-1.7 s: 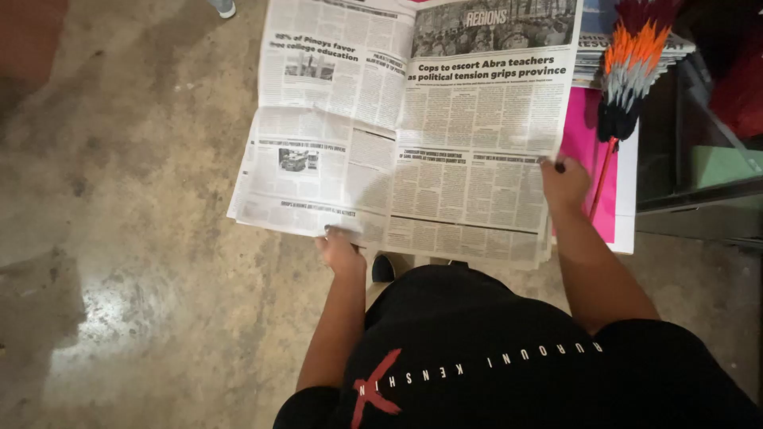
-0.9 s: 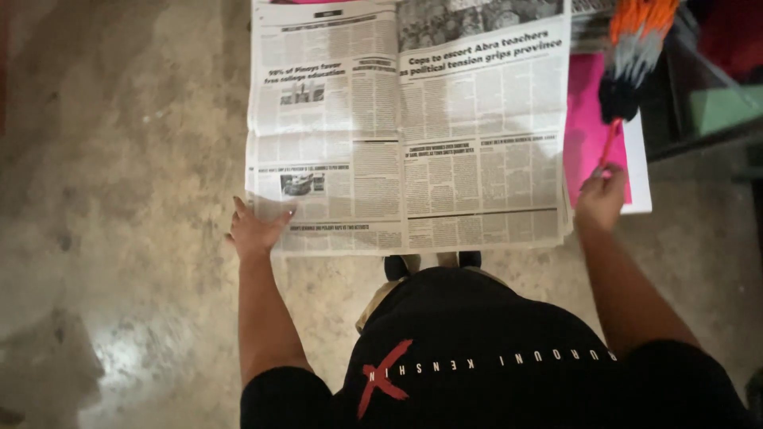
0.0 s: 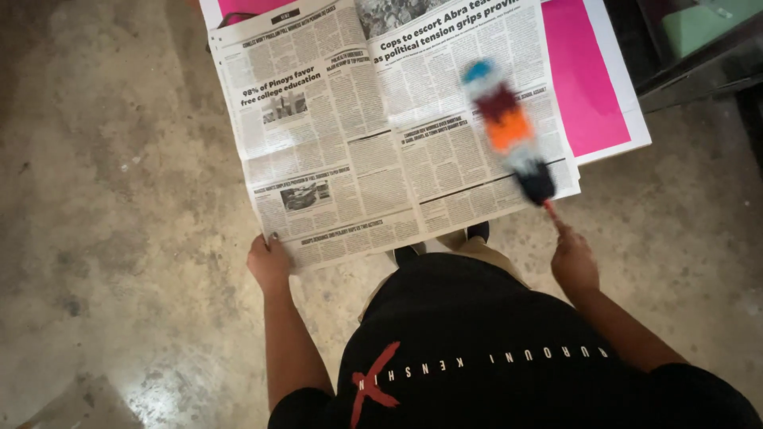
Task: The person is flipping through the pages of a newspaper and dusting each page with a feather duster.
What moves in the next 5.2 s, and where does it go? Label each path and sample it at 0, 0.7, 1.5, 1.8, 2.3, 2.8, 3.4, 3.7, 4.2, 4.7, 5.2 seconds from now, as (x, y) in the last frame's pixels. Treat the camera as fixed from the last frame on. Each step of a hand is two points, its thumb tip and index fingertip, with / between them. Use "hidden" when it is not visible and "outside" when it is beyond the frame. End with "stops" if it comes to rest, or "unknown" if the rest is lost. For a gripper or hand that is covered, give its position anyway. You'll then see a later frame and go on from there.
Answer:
multicolored feather duster: (519, 153) (554, 86) (482, 25) outside (307, 136) (363, 194) (349, 230) (240, 220) (223, 144) (340, 113) outside
open newspaper: (391, 129) (391, 120) (368, 135) stops
left hand: (273, 236)/(271, 237) (279, 235)/(278, 239) (386, 221)/(372, 188) (388, 216)/(371, 187) (368, 198)/(369, 188) (353, 275)/(348, 273) (332, 313)/(330, 311) (281, 294)/(274, 288) (248, 214)/(247, 205) (403, 185)/(400, 173) (447, 255)/(447, 210)
right hand: (560, 242)/(555, 219) (556, 189)/(559, 167) (535, 110)/(526, 76) (540, 96)/(539, 76) (411, 207)/(397, 177) (406, 205)/(382, 181) (401, 208)/(383, 187) (402, 210)/(383, 192) (400, 217)/(385, 201) (397, 225)/(401, 194) (589, 127)/(586, 105)

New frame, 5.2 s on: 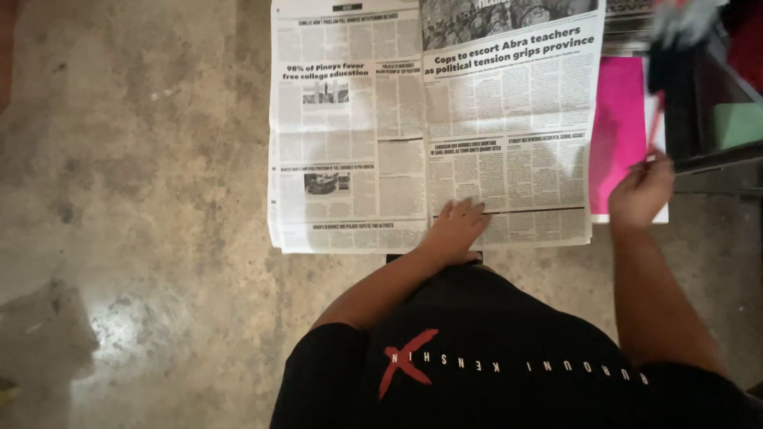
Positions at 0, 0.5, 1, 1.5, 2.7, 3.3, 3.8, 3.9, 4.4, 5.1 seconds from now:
multicolored feather duster: (680, 30) (691, 39) (691, 39) (691, 39) (691, 39) (691, 39) (691, 39) (691, 39) (691, 39) (717, 94)
open newspaper: (426, 131) (426, 131) (418, 121) (422, 120) (442, 110) (438, 110) (448, 121) (435, 127) stops
left hand: (478, 260)/(488, 217) (479, 235)/(476, 234) (453, 205)/(452, 199) (430, 209)/(419, 176) (361, 197)/(317, 183) (321, 217)/(309, 207) (327, 219)/(283, 216) (329, 219)/(297, 216) (314, 222)/(301, 214) (442, 237)/(440, 199)
right hand: (643, 170)/(646, 148) (624, 166)/(629, 158) (578, 145)/(579, 162) (557, 119)/(565, 117) (408, 142)/(401, 133) (432, 180)/(422, 151) (464, 180)/(463, 149) (508, 172)/(517, 141) (638, 172)/(674, 151) (615, 216)/(615, 208)

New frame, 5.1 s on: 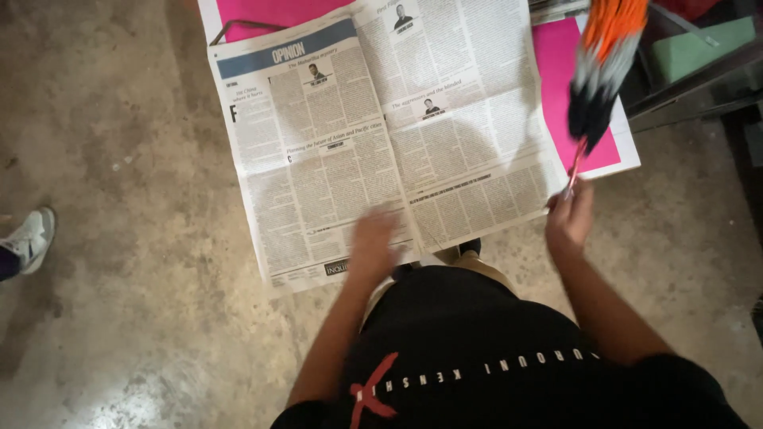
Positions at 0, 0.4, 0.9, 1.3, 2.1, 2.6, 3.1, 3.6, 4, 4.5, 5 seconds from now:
multicolored feather duster: (602, 69) (448, 211) (483, 133) (514, 128) outside (453, 32) (247, 211) (289, 254) (290, 256) (305, 168) (236, 127)
left hand: (399, 248)/(388, 211) (428, 261)/(420, 212) (430, 262)/(420, 209) (432, 260)/(419, 209) (438, 249)/(420, 197) (451, 218)/(418, 187) (335, 261)/(323, 248) (312, 342)/(309, 316) (292, 336)/(287, 320) (288, 255)/(286, 234) (261, 215)/(260, 207)
right hand: (563, 193)/(561, 184) (518, 292)/(502, 261) (530, 229)/(526, 211) (559, 215)/(552, 192) (538, 101)/(531, 68) (499, 136)/(493, 118) (386, 227)/(365, 204) (380, 242)/(368, 207) (378, 247)/(367, 210) (378, 250)/(369, 212) (384, 250)/(372, 211)

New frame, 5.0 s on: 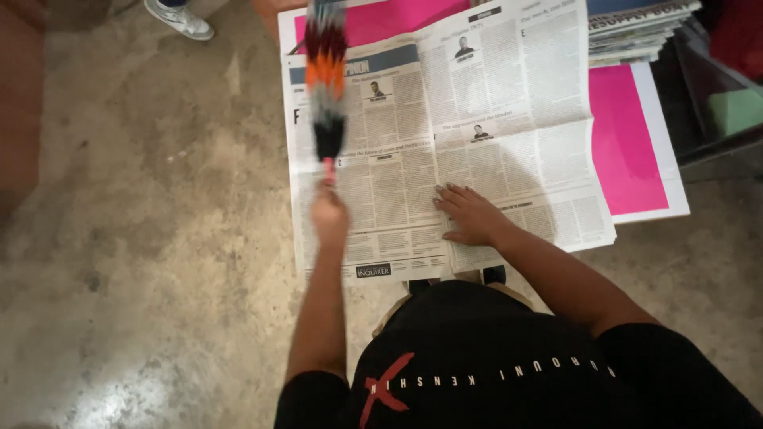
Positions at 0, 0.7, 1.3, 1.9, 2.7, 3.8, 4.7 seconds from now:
multicolored feather duster: (327, 101) (594, 65) (698, 57) stops
open newspaper: (434, 145) (434, 145) (434, 145) (443, 145) (429, 142) (451, 148) (463, 142)
left hand: (330, 190)/(329, 183) (511, 260)/(526, 225) (513, 256)/(521, 241) (453, 227)/(445, 218) (390, 255)/(381, 251) (338, 241)/(311, 235) (475, 260)/(480, 226)
right hand: (444, 237)/(436, 198) (608, 192)/(613, 178) (628, 175)/(639, 162) (608, 153)/(605, 148) (545, 181)/(544, 173) (448, 171)/(452, 176) (661, 165)/(689, 143)

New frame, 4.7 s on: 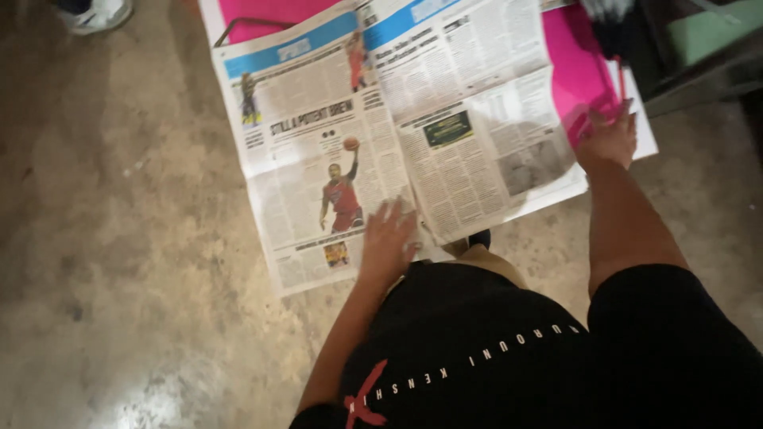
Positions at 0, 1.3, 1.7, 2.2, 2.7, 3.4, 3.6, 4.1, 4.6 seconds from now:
multicolored feather duster: (613, 17) (530, 161) (439, 153) (441, 113) (527, 9) (320, 136) (337, 157) (288, 242) (269, 161)
left hand: (414, 247)/(414, 214) (427, 245)/(432, 217) (426, 247)/(434, 217) (431, 238)/(435, 201) (434, 227)/(428, 199) (400, 189)/(408, 179) (362, 243)/(352, 236) (317, 316)/(319, 316) (274, 239)/(274, 235)
right hand: (590, 124)/(613, 98) (568, 253)/(563, 235) (516, 217)/(504, 196) (517, 184)/(500, 152) (579, 93)/(572, 67) (430, 208)/(414, 169) (421, 210)/(398, 187) (416, 212)/(399, 199) (415, 212)/(403, 209)

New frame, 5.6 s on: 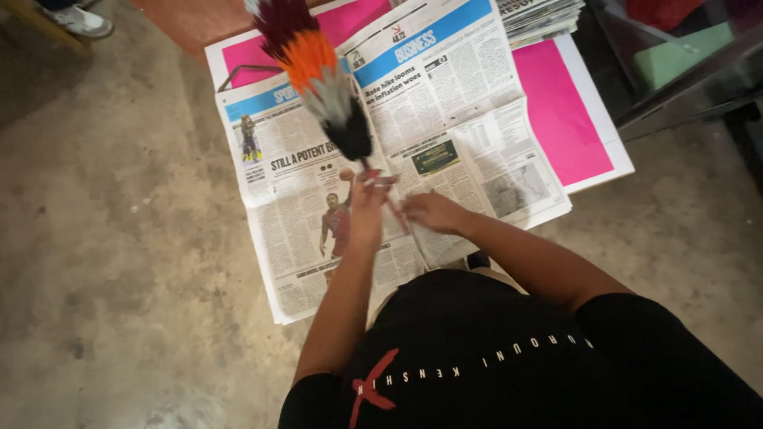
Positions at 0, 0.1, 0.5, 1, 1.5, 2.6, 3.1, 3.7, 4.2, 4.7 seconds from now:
multicolored feather duster: (327, 93) (350, 96) (502, 56) (592, 24) (605, 37) stops
open newspaper: (384, 153) (384, 153) (384, 153) (384, 153) (384, 153) (390, 146) (428, 140) (408, 148) (413, 150) (415, 155)
left hand: (377, 181)/(376, 173) (403, 180)/(400, 174) (475, 232)/(477, 201) (481, 240)/(482, 200) (483, 239)/(478, 197) (517, 238)/(480, 174) (445, 222)/(413, 193) (349, 270)/(339, 258) (342, 280)/(326, 272) (327, 254)/(292, 262)
right hand: (409, 218)/(402, 211) (419, 205)/(408, 199) (528, 177)/(526, 168) (608, 140)/(609, 112) (534, 141)/(544, 129) (532, 120)/(535, 124) (449, 150)/(435, 158) (435, 205)/(420, 177) (422, 217)/(411, 189) (425, 219)/(416, 188)

